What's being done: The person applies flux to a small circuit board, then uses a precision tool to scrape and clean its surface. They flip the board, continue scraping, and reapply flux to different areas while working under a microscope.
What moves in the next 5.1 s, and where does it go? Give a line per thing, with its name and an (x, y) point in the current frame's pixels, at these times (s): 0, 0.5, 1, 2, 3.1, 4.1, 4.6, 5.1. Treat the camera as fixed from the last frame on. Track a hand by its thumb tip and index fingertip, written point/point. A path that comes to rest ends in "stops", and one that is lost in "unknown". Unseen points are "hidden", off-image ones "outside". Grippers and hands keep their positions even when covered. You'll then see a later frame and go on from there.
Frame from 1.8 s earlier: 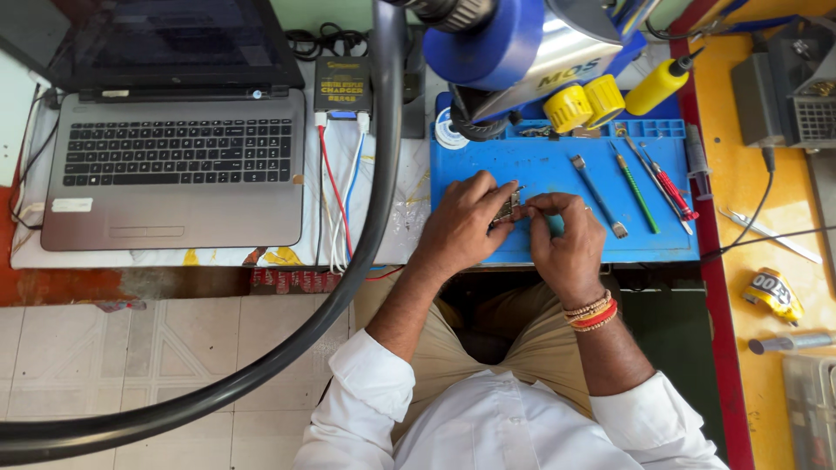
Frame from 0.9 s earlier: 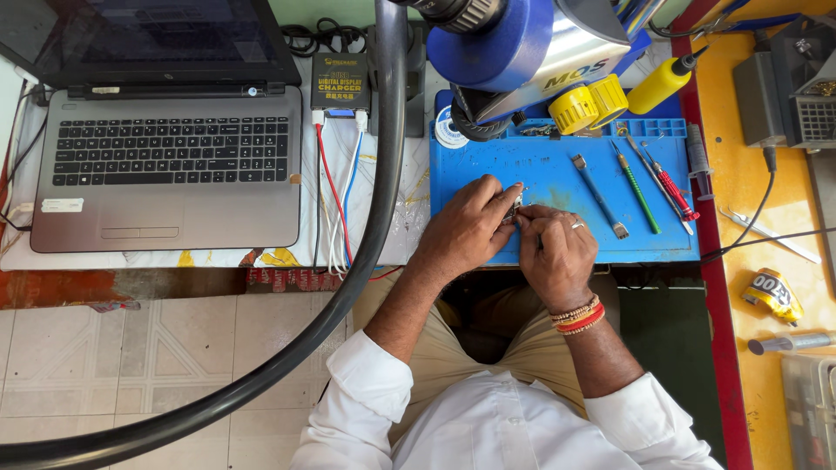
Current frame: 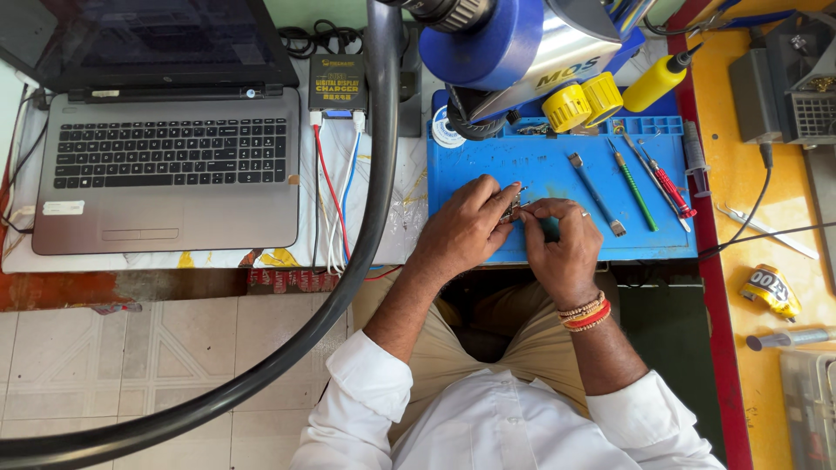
left hand: (509, 229)/(517, 186) (512, 225)/(519, 184) (519, 205)/(527, 177) (512, 213)/(515, 185) (507, 214)/(518, 189) (506, 210)/(516, 186) (495, 207)/(507, 179) (494, 200)/(504, 176)
right hand: (528, 211)/(542, 211) (524, 211)/(532, 216) (520, 205)/(537, 226) (529, 206)/(548, 215) (515, 206)/(530, 206) (524, 218)/(545, 223) (560, 263)/(576, 261) (539, 282)/(533, 270)

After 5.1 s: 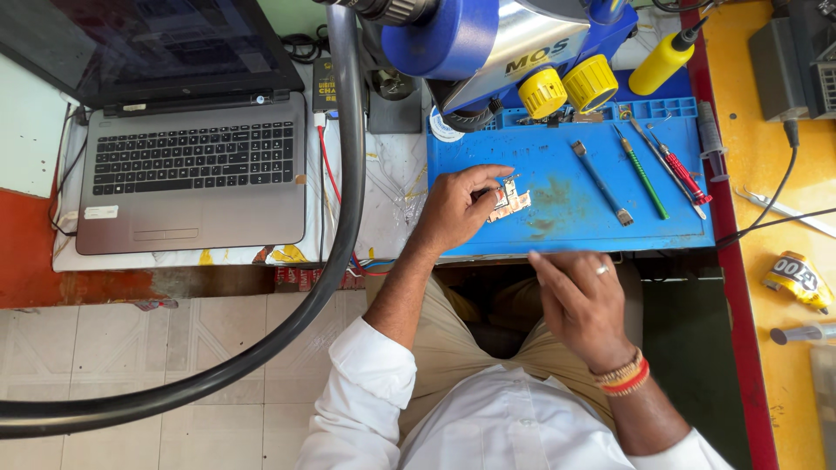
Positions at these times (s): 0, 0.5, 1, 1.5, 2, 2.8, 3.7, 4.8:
small circuit board: (508, 200) (509, 199) (519, 241) (517, 264) (520, 255) (519, 242) (505, 215) (518, 192)
yellow flux bottle with black nozzle: (661, 63) (661, 63) (661, 63) (661, 63) (661, 63) (661, 63) (661, 63) (714, 75)
left hand: (498, 193)/(508, 168) (497, 192)/(509, 167) (500, 234)/(513, 205) (507, 258)/(518, 233) (501, 246)/(512, 221) (494, 227)/(515, 220) (500, 237)/(498, 189) (507, 218)/(505, 171)
right hand: (543, 274)/(536, 261) (502, 257)/(504, 249) (560, 241)/(563, 235) (534, 257)/(538, 252) (576, 239)/(565, 244) (550, 232)/(545, 227) (599, 190)/(586, 192) (680, 68)/(743, 38)

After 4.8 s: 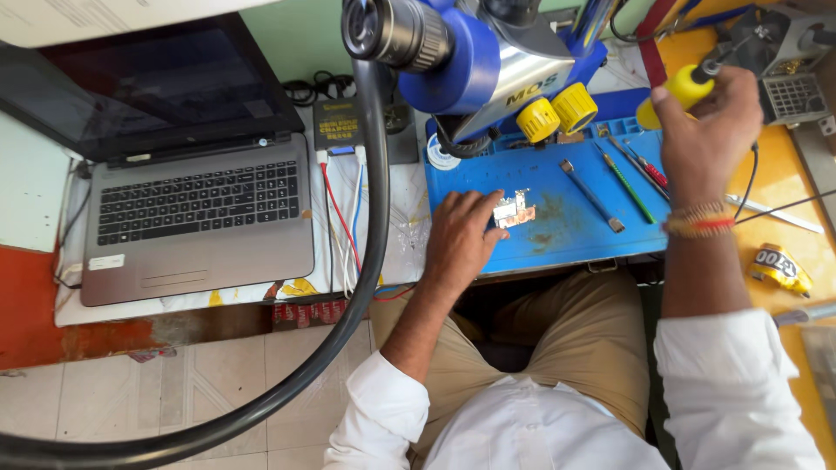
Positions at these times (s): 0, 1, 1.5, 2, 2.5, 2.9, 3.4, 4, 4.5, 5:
yellow flux bottle with black nozzle: (677, 94) (576, 228) (575, 225) (576, 227) (562, 247) (562, 249) (574, 238) (568, 242) (573, 238) (564, 228)
right hand: (647, 90)/(698, 62) (558, 235)/(576, 209) (557, 234)/(574, 206) (557, 236)/(574, 207) (543, 254)/(559, 227) (544, 255)/(560, 227) (555, 246)/(572, 220) (552, 251)/(567, 223) (557, 246)/(573, 220) (549, 238)/(566, 210)

